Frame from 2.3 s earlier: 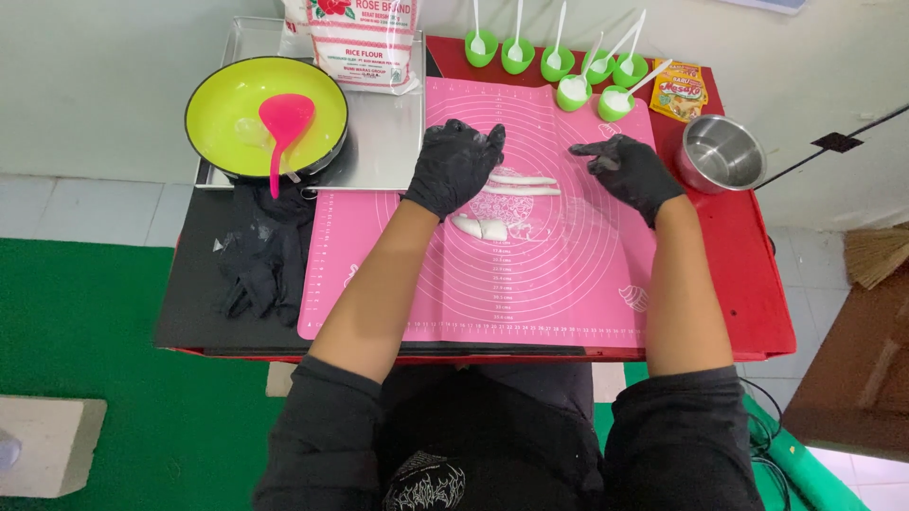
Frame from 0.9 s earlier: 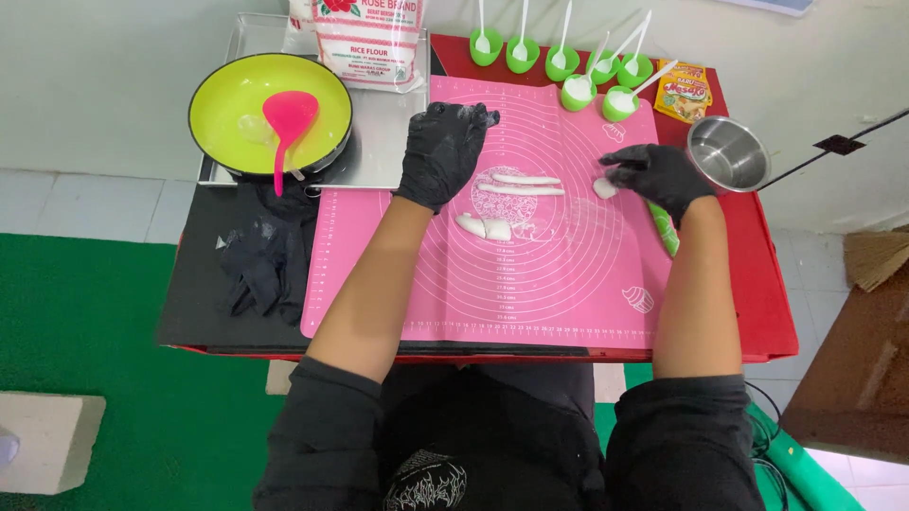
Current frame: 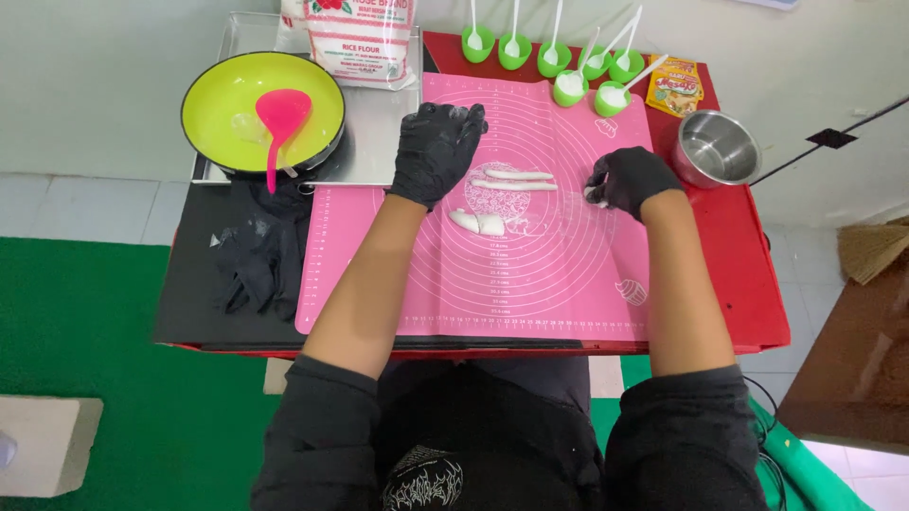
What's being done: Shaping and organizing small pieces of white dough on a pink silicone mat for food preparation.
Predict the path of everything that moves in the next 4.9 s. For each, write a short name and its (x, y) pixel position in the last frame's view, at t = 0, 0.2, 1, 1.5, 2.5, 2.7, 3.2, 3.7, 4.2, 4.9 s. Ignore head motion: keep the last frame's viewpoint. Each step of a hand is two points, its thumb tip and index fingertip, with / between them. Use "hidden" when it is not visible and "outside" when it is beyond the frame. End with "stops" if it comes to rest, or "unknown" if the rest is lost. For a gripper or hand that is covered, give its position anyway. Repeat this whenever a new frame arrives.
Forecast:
small white dough piece: (592, 196) (592, 197) (593, 196) (646, 158) (593, 188) (593, 191) (597, 189) hidden hidden (602, 142)
left hand: (489, 121)/(472, 124) (488, 122)/(469, 126) (485, 125)/(465, 128) (478, 122)/(464, 125) (481, 125)/(465, 127) (480, 125)/(464, 130) (481, 124)/(463, 133) (486, 123)/(466, 139) (484, 126)/(466, 139) (526, 136)/(519, 79)
right hand: (591, 199)/(593, 188) (592, 206)/(588, 187) (592, 205)/(584, 195) (633, 154)/(635, 141) (581, 197)/(582, 183) (587, 187)/(588, 176) (630, 149)/(596, 147) (570, 179)/(598, 177) (620, 155)/(604, 137) (662, 106)/(600, 108)

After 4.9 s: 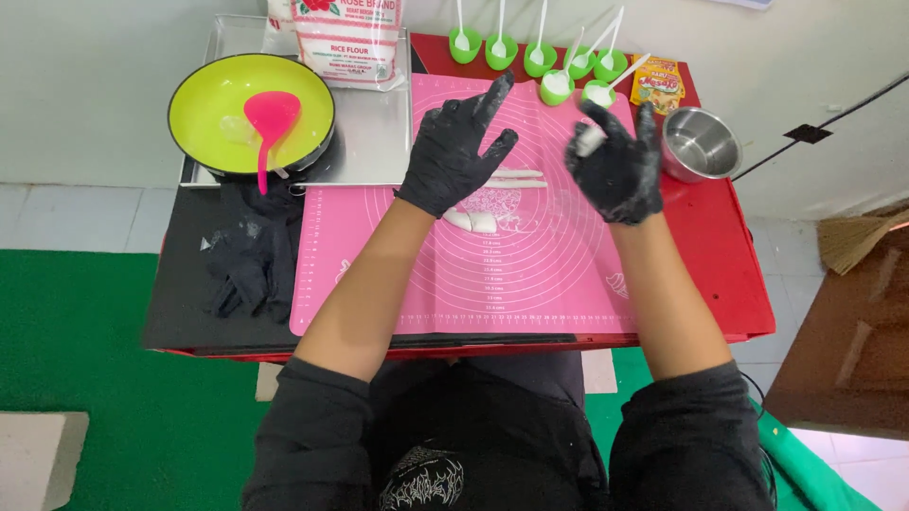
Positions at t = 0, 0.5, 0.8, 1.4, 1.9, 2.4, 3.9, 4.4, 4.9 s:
small white dough piece: (588, 139) (501, 118) (496, 126) (466, 106) (509, 147) (513, 148) hidden hidden (518, 142)
left hand: (513, 134)/(505, 78) (514, 142)/(500, 97) (511, 133)/(499, 103) (463, 105)/(471, 110) (520, 152)/(527, 111) (512, 151)/(515, 100) (500, 134)/(494, 87) (513, 141)/(507, 92) (519, 160)/(520, 112)
right hand: (644, 102)/(585, 106) (586, 115)/(519, 91) (578, 123)/(512, 98) (583, 121)/(516, 101) (519, 139)/(502, 128) (507, 146)/(502, 130) (576, 137)/(560, 176) (566, 136)/(550, 172) (577, 120)/(514, 114)

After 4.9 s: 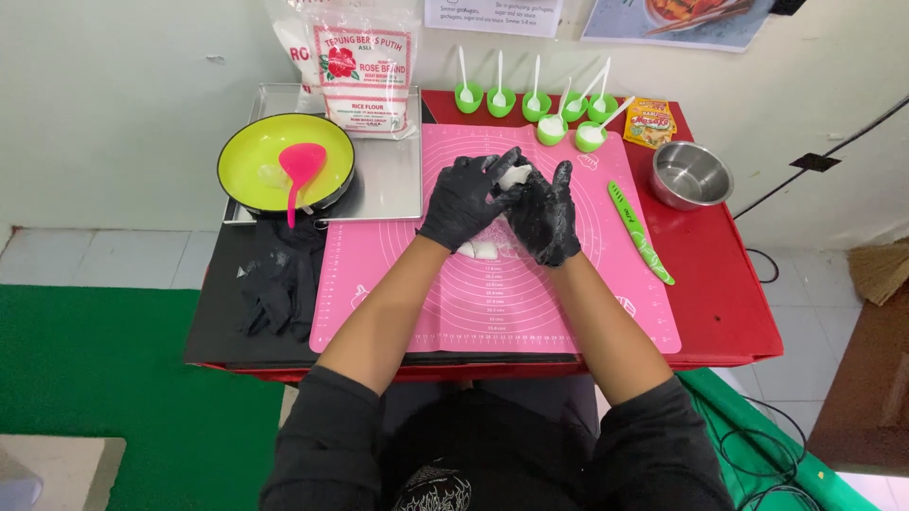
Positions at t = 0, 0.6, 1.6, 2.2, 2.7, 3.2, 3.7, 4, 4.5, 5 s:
small white dough piece: (514, 176) (502, 175) (511, 190) (523, 182) (505, 176) (491, 166) (500, 171) (502, 175) (499, 166) (512, 166)
left hand: (517, 192)/(515, 151) (497, 183)/(499, 159) (518, 188)/(523, 151) (531, 184)/(532, 159) (517, 195)/(508, 148) (500, 178)/(492, 156) (508, 185)/(501, 160) (511, 191)/(505, 164) (493, 181)/(490, 163) (509, 175)/(504, 153)
right hand: (562, 154)/(509, 152) (555, 157)/(491, 164) (521, 176)/(513, 170) (530, 182)/(530, 170) (574, 151)/(506, 153) (572, 153)/(506, 148) (557, 162)/(513, 154) (560, 161)/(517, 153) (557, 161)/(515, 155) (572, 159)/(527, 151)

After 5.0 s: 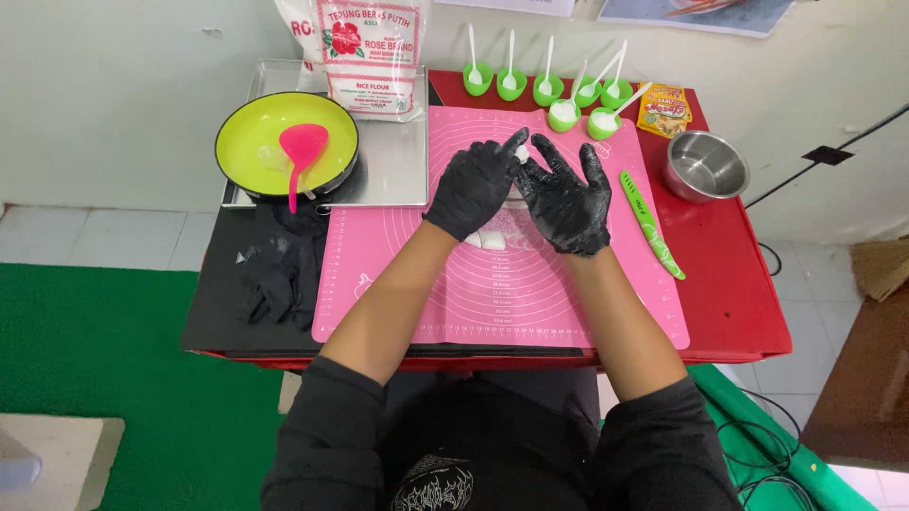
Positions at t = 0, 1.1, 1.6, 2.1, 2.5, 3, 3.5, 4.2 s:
small white dough piece: (521, 153) (513, 161) (502, 151) (502, 154) (503, 160) (500, 159) (496, 158) (496, 169)
left hand: (518, 162)/(514, 139) (510, 163)/(503, 152) (499, 153)/(496, 143) (498, 165)/(492, 148) (524, 159)/(516, 170) (518, 161)/(513, 171) (521, 157)/(510, 176) (499, 141)/(508, 166)
right hand: (586, 147)/(537, 138) (604, 142)/(528, 131) (594, 142)/(524, 130) (597, 145)/(546, 128) (598, 145)/(548, 121) (607, 140)/(556, 117) (622, 134)/(570, 112) (621, 146)/(593, 172)

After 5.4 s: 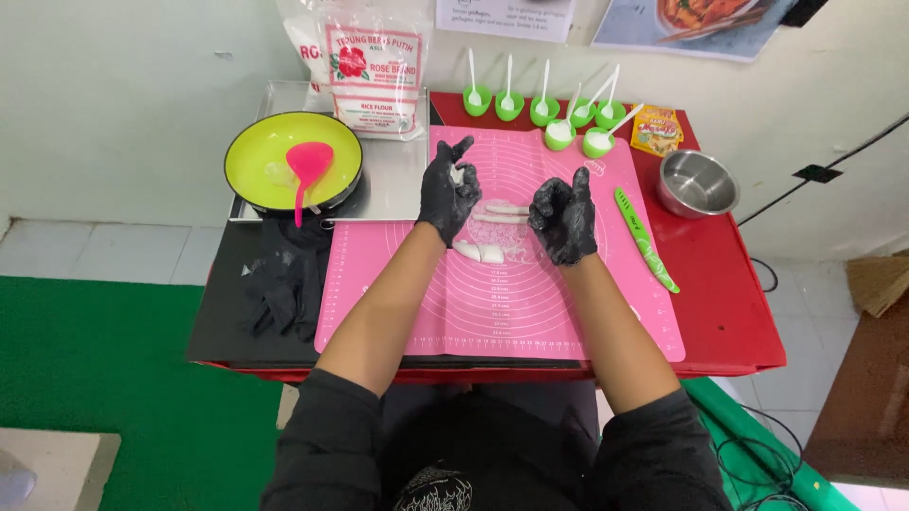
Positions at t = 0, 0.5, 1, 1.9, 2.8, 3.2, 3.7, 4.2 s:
small white dough piece: (457, 175) (468, 179) (479, 184) (535, 207) (554, 188) (561, 180) (550, 188) (560, 206)
left hand: (443, 137)/(467, 143) (447, 149)/(462, 135) (464, 151)/(472, 130) (553, 205)/(545, 150) (529, 180)/(519, 130) (524, 176)/(511, 127) (519, 172)/(505, 125) (513, 171)/(506, 124)
right hand: (582, 168)/(546, 195) (579, 166)/(542, 191) (549, 167)/(507, 195) (554, 168)/(525, 196) (582, 169)/(559, 205) (545, 178)/(554, 165) (557, 170)/(546, 155) (588, 163)/(569, 204)

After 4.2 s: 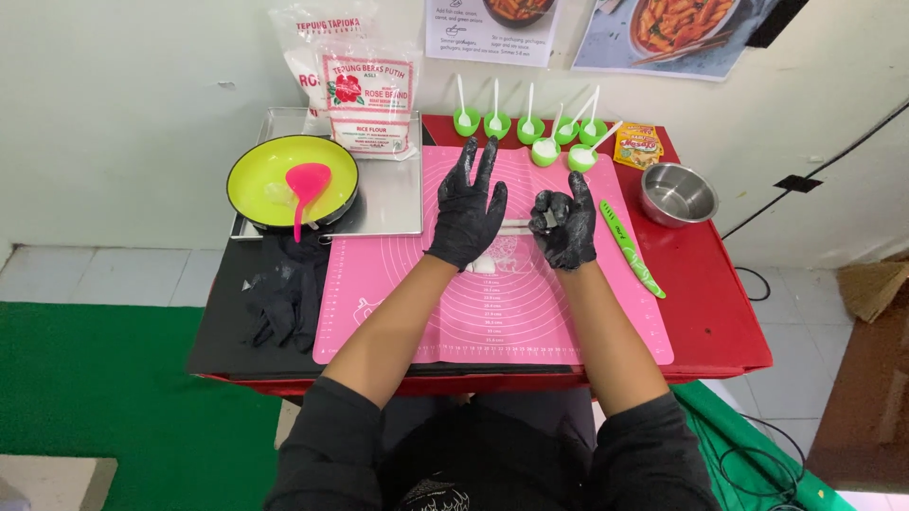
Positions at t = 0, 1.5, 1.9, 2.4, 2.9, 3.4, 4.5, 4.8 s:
small white dough piece: (548, 219) (543, 218) hidden hidden hidden (530, 191) (466, 178) (459, 172)
left hand: (501, 186)/(493, 143) (500, 189)/(495, 151) (501, 189)/(497, 150) (503, 191)/(498, 151) (503, 190)/(498, 152) (519, 204)/(513, 158) (459, 161)/(479, 172) (447, 160)/(473, 174)
right hand: (573, 177)/(556, 216) (550, 180)/(535, 210) (556, 181)/(539, 189) (591, 177)/(563, 212) (586, 178)/(563, 214) (576, 171)/(534, 168) (568, 172)/(512, 165) (566, 174)/(509, 168)

